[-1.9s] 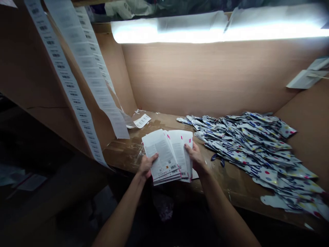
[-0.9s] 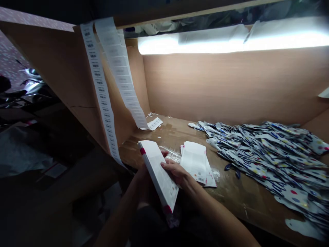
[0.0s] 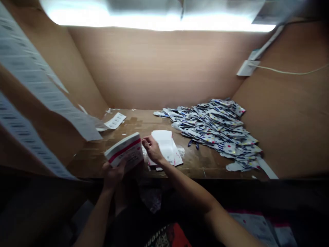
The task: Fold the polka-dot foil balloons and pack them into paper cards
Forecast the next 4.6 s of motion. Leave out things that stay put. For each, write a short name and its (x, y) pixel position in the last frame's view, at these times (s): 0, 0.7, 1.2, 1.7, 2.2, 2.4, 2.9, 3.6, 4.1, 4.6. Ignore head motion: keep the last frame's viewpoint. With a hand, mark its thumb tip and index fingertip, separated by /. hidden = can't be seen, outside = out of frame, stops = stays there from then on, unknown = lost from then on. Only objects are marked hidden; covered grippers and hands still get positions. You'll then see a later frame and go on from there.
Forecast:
stack of white and pink birthday cards: (126, 154) (138, 186) (147, 191) (146, 203) (143, 210) (143, 214) (144, 219) (149, 230) (146, 230) (153, 236)
small dark thread snips: (193, 144) (201, 153) (157, 170) (154, 178) (152, 178) (148, 180) (146, 183) (148, 189) (146, 187) (151, 189)
left hand: (130, 160)/(125, 159) (136, 177)/(137, 174) (145, 183)/(142, 176) (146, 192)/(145, 180) (142, 199)/(140, 184) (141, 201)/(139, 185) (141, 206)/(139, 189) (145, 214)/(144, 196) (143, 215)/(141, 195) (147, 204)/(148, 189)
right hand: (147, 139)/(148, 141) (199, 155)/(201, 151) (160, 172)/(154, 169) (157, 184)/(151, 176) (153, 182)/(154, 183) (151, 183)/(151, 184) (150, 183)/(149, 190) (155, 194)/(154, 194) (153, 194)/(152, 193) (157, 195)/(157, 195)

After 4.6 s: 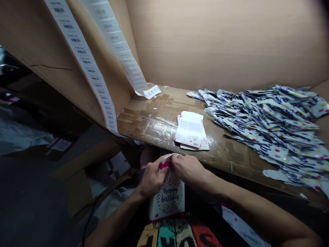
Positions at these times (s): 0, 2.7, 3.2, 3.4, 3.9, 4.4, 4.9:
stack of white and pink birthday cards: (169, 190) (172, 186) (173, 189) (175, 188) (174, 173) (132, 116) (128, 118)
small dark thread snips: (172, 157) (188, 167) (191, 169) (194, 168) (207, 154) (219, 142) (192, 136)
right hand: (176, 164)/(175, 164) (182, 172)/(176, 168) (184, 173)/(180, 168) (186, 173)/(181, 168) (191, 177)/(183, 179) (214, 140)/(213, 141) (192, 139)/(191, 138)

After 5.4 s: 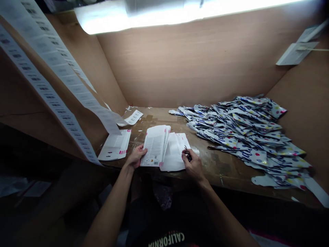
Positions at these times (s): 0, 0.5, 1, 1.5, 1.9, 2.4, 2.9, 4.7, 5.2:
stack of white and pink birthday cards: (155, 145) (131, 158) (134, 152) (136, 152) (134, 160) (151, 193) (154, 206) (158, 212) (164, 225)
small dark thread snips: (188, 154) (156, 142) (152, 150) (153, 150) (163, 150) (155, 177) (162, 182) (174, 193) (173, 188)
left hand: (150, 150)/(149, 147) (120, 155)/(136, 156) (128, 152)/(124, 145) (138, 153)/(137, 149) (134, 155)/(135, 152) (150, 181)/(151, 176) (154, 190)/(154, 181) unknown
right hand: (182, 154)/(182, 153) (149, 149)/(147, 144) (147, 150)/(145, 147) (148, 150)/(146, 143) (160, 142)/(162, 142) (154, 177)/(153, 174) (164, 182)/(167, 186) (166, 198)/(163, 188) (167, 196)/(165, 189)

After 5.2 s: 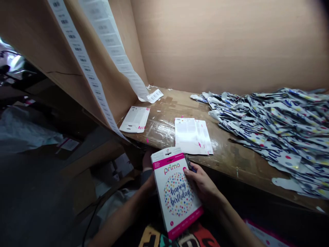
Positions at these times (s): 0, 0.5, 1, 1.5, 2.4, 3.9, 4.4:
stack of white and pink birthday cards: (176, 192) (187, 156) (141, 119) (133, 121) stops
stack of white and pink birthday cards: (187, 135) (187, 135) (187, 135) (187, 135) (184, 132) (180, 124) (172, 125)
small dark thread snips: (190, 165) (213, 166) (210, 145) (217, 133) (213, 139) (214, 131) (191, 127)
right hand: (185, 170)/(181, 164) (200, 168)/(198, 160) (206, 148)/(201, 142) (213, 135)/(211, 135) (209, 139)/(208, 139) (199, 130)/(201, 130) (180, 127)/(180, 126)

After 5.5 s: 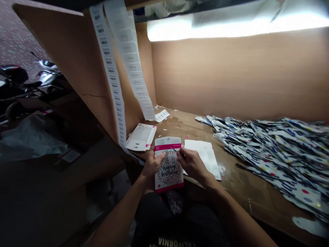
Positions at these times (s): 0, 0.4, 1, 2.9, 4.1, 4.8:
stack of white and pink birthday cards: (169, 165) (174, 176) (174, 187) (181, 196) (144, 137) (144, 137)
stack of white and pink birthday cards: (204, 158) (204, 158) (204, 158) (204, 158) (189, 155) (193, 187)
small dark thread snips: (178, 153) (179, 160) (182, 161) hidden (202, 160) (197, 177)
left hand: (166, 152)/(166, 151) (173, 163)/(173, 159) (173, 169)/(175, 162) (168, 169)/(177, 179) (187, 150)/(184, 145) (192, 162)/(194, 162)
right hand: (179, 154)/(181, 160) (180, 162)/(181, 166) (184, 163)/(186, 169) (206, 202)/(200, 205) (197, 158)/(200, 155) (194, 183)/(185, 178)

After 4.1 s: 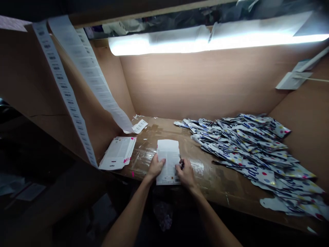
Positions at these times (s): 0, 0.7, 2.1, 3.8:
stack of white and pink birthday cards: (168, 163) (166, 200) (167, 191) (174, 189)
small dark thread snips: (182, 165) (175, 186) (172, 173) hidden
left hand: (167, 158)/(165, 153) (166, 172)/(170, 171) (165, 178)/(166, 173) (161, 193)/(159, 187)
right hand: (177, 164)/(179, 161) (171, 194)/(164, 190) (173, 174)/(174, 177) (188, 188)/(188, 182)

